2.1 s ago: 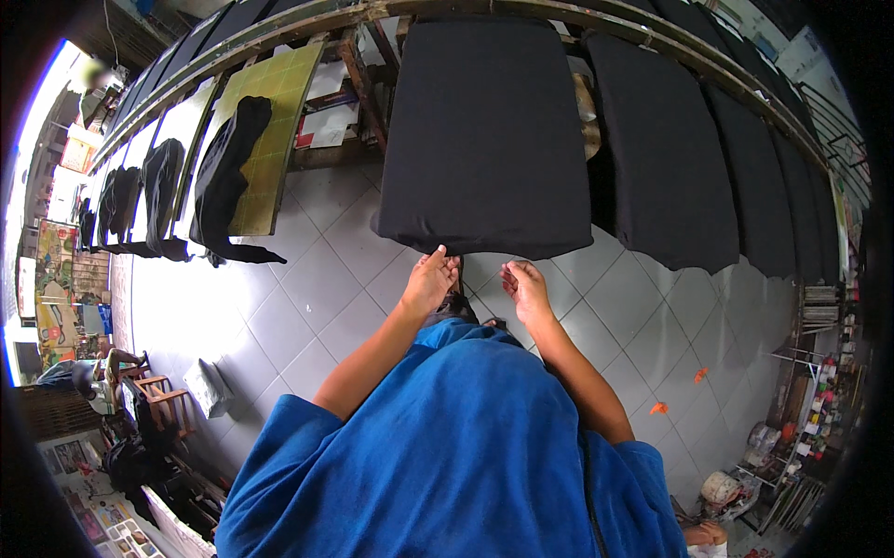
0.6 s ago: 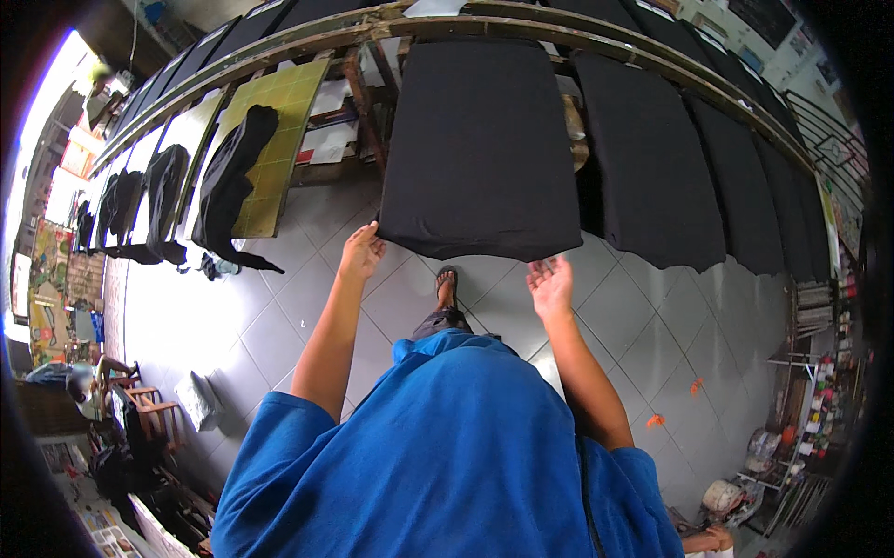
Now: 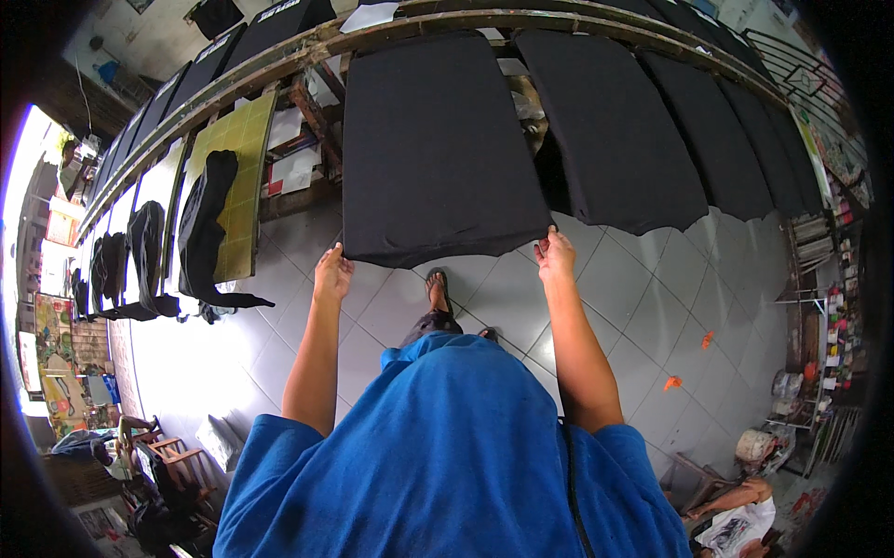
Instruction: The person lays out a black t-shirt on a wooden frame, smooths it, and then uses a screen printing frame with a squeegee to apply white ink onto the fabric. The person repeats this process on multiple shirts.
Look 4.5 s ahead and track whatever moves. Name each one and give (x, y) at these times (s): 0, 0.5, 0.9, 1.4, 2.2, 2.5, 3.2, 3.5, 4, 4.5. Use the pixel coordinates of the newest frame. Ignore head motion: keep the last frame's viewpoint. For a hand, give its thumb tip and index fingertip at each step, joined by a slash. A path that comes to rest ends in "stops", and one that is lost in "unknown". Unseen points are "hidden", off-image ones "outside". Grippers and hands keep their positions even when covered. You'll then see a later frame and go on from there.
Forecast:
left hand: (338, 244)/(333, 252) (336, 228)/(337, 232) (347, 194)/(348, 206) (345, 182)/(356, 189) (464, 292)/(499, 251) (461, 218)/(476, 184) (455, 221)/(468, 183) (460, 255)/(471, 217) (417, 148)/(399, 126) (586, 86)/(573, 70)
right hand: (551, 225)/(549, 229) (548, 242)/(542, 242) (512, 282)/(507, 285) (440, 262)/(436, 263) (489, 393)/(486, 393) (514, 343)/(510, 344) (456, 267)/(451, 270) (564, 337)/(557, 337) (617, 374)/(613, 373) (641, 373)/(638, 376)

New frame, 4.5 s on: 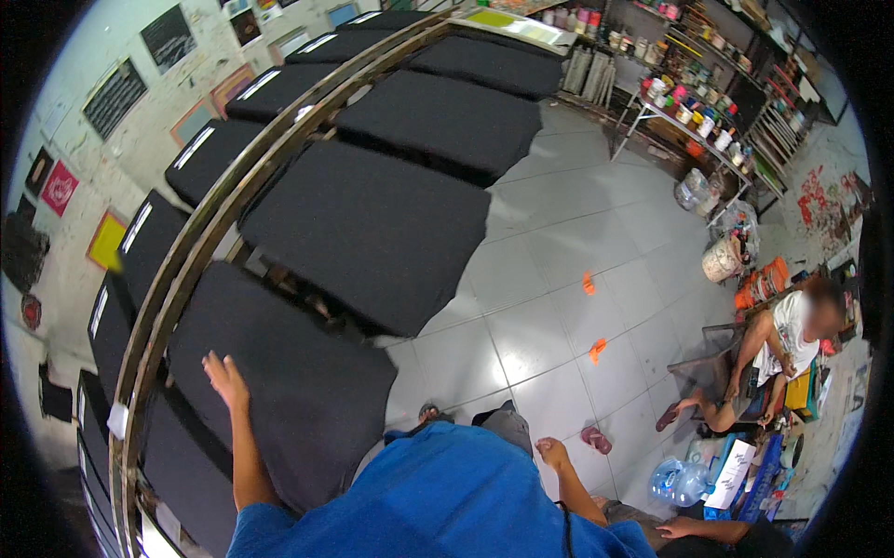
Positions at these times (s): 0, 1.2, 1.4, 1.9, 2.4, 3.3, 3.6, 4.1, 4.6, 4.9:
metal screen printing frame with green mesh: (510, 25) (510, 25) (510, 25) (510, 25) (510, 25) (510, 25) (516, 29) (514, 34) (528, 36) (524, 37)
aluminium squeegee: hidden hidden hidden (559, 40) (559, 40) (559, 40) (561, 43) (559, 47) (576, 51) (572, 50)
left hand: (225, 359)/(210, 353) (492, 124)/(486, 107) (504, 114)/(498, 97) (515, 109)/(497, 95) (538, 89)/(529, 76) (537, 55)/(525, 54) (544, 56)/(535, 59) (532, 53)/(530, 61) (549, 58)/(548, 68) (546, 56)/(546, 66)
right hand: (534, 446)/(536, 445) (590, 305)/(591, 315) (580, 292)/(581, 300) (616, 243)/(615, 247) (611, 118)/(610, 121) (581, 40)/(581, 43) (554, 34)/(551, 40) (549, 36)/(547, 44) (565, 38)/(563, 47) (562, 39)/(560, 47)

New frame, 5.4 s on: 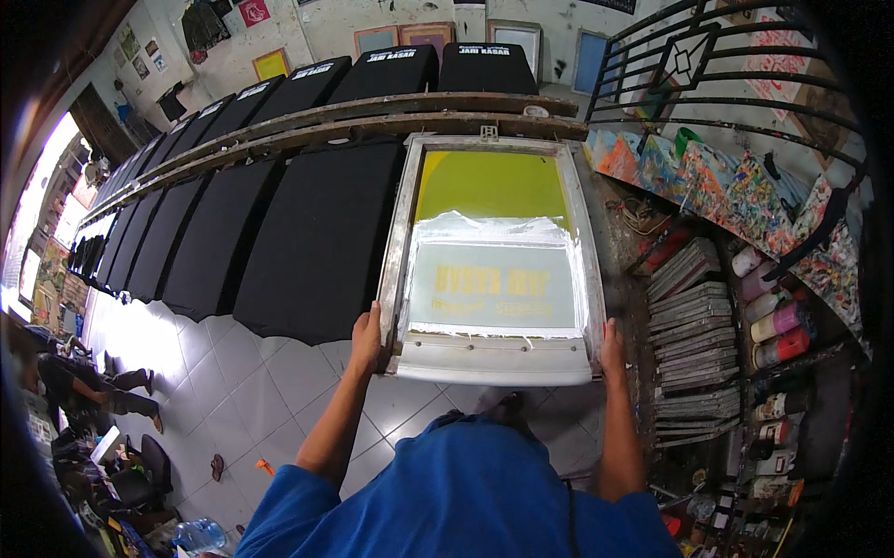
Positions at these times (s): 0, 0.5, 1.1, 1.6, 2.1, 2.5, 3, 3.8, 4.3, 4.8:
aluminium squeegee: (493, 361) (489, 359) (489, 364) (489, 364) (497, 358) (497, 343) (498, 235) (496, 315) (497, 326) (490, 361)
left hand: (374, 302)/(386, 321) (376, 303)/(385, 317) (370, 329)/(380, 347) (372, 352)/(356, 335) (427, 372)/(431, 348) (428, 343)/(429, 326) (428, 242)/(433, 229) (422, 319)/(426, 302) (423, 331)/(426, 319) (417, 355)/(426, 338)
right hand: (609, 320)/(601, 327) (601, 314)/(594, 320) (616, 343)/(603, 343) (578, 379)/(597, 352) (583, 376)/(576, 349) (579, 350)/(567, 333) (564, 239)/(562, 230) (573, 319)/(564, 300) (578, 331)/(569, 315) (569, 366)/(560, 348)

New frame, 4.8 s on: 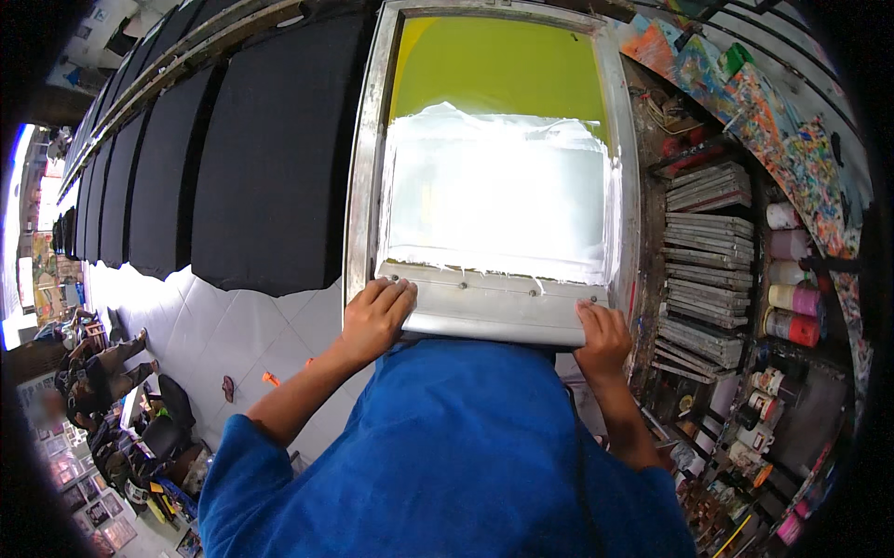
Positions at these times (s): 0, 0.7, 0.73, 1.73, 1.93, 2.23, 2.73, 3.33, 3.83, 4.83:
aluminium squeegee: (494, 310) (505, 266) (503, 300) (517, 168) (502, 286) (494, 320) (508, 177) (496, 318) (495, 321) (488, 325)
left hand: (402, 307)/(413, 286) (398, 276)/(401, 257) (396, 299)/(403, 279) (400, 179)/(404, 161) (386, 290)/(402, 266) (400, 324)/(410, 303) (407, 192)/(409, 169) (392, 320)/(406, 300) (395, 330)/(408, 311) (389, 344)/(366, 298)
right hand: (589, 324)/(583, 302) (615, 291)/(608, 269) (609, 315)/(601, 291) (611, 199)/(616, 183) (610, 304)/(604, 282) (591, 335)/(583, 311) (595, 199)/(596, 181) (604, 332)/(593, 309) (600, 337)/(589, 314) (572, 355)/(605, 316)

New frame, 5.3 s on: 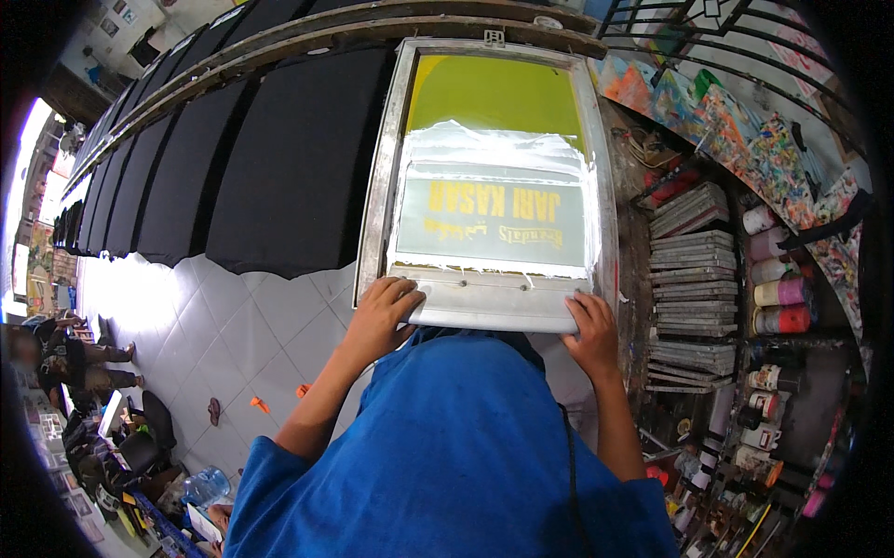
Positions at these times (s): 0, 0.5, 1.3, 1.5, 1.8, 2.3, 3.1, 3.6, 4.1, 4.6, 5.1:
metal screen printing frame with green mesh: (492, 167) (492, 167) (492, 167) (494, 168) (491, 168) (348, 180) (226, 289) (228, 237) (252, 176) (275, 167) (273, 170)
aluminium squeegee: (490, 301) (497, 291) (490, 307) (490, 305) (491, 301) (364, 354) (329, 438) (318, 403) (264, 313) (255, 292) (262, 284)
left hand: (413, 324)/(422, 295) (413, 308)/(424, 277) (377, 275)/(362, 265) (376, 267)/(369, 267) (371, 261)/(363, 267) (223, 353)/(233, 353) (251, 488)/(263, 483) (227, 453)/(242, 456) (184, 321)/(193, 327) (193, 260)/(196, 263) (200, 256)/(202, 265)
right hand: (568, 332)/(571, 301) (579, 323)/(576, 289) (612, 276)/(613, 276) (615, 273)/(611, 276) (626, 268)/(619, 275) (503, 275)/(504, 271) (361, 325)/(368, 296) (368, 270)/(376, 248) (351, 243)/(364, 232) (366, 274)/(378, 265) (376, 266)/(384, 262)

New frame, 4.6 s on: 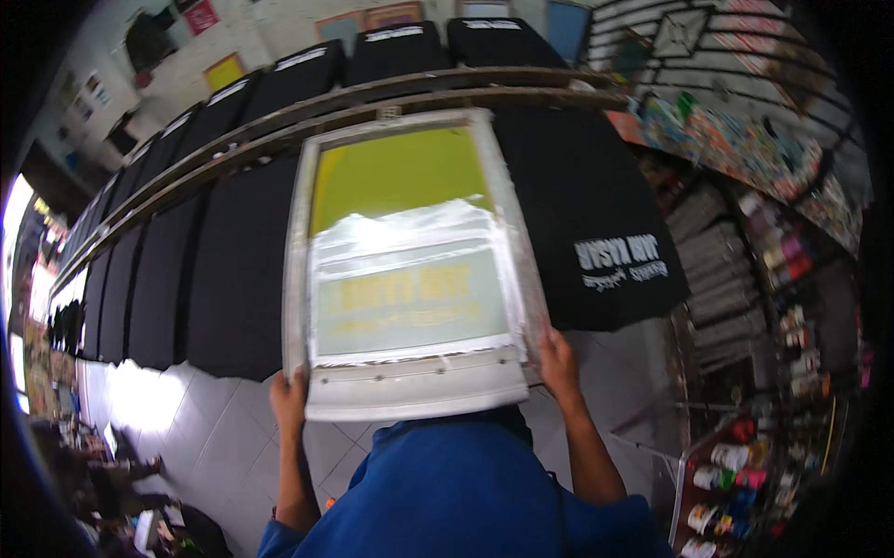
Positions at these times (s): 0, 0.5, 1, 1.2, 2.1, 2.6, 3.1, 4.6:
aluminium squeegee: (415, 388) (418, 378) (422, 374) (423, 374) (423, 376) (421, 377) (409, 372) (409, 222)
left hand: (298, 369)/(295, 372) (309, 363)/(306, 372) (314, 358)/(310, 366) (316, 359)/(311, 367) (307, 368)/(306, 365) (312, 366)/(311, 361) (318, 365)/(314, 359) (334, 243)/(334, 228)
right hand: (542, 337)/(541, 326) (545, 328)/(541, 323) (548, 321)/(543, 318) (548, 321)/(544, 318) (548, 340)/(553, 326) (508, 388)/(515, 358) (501, 381)/(490, 354) (487, 218)/(486, 206)

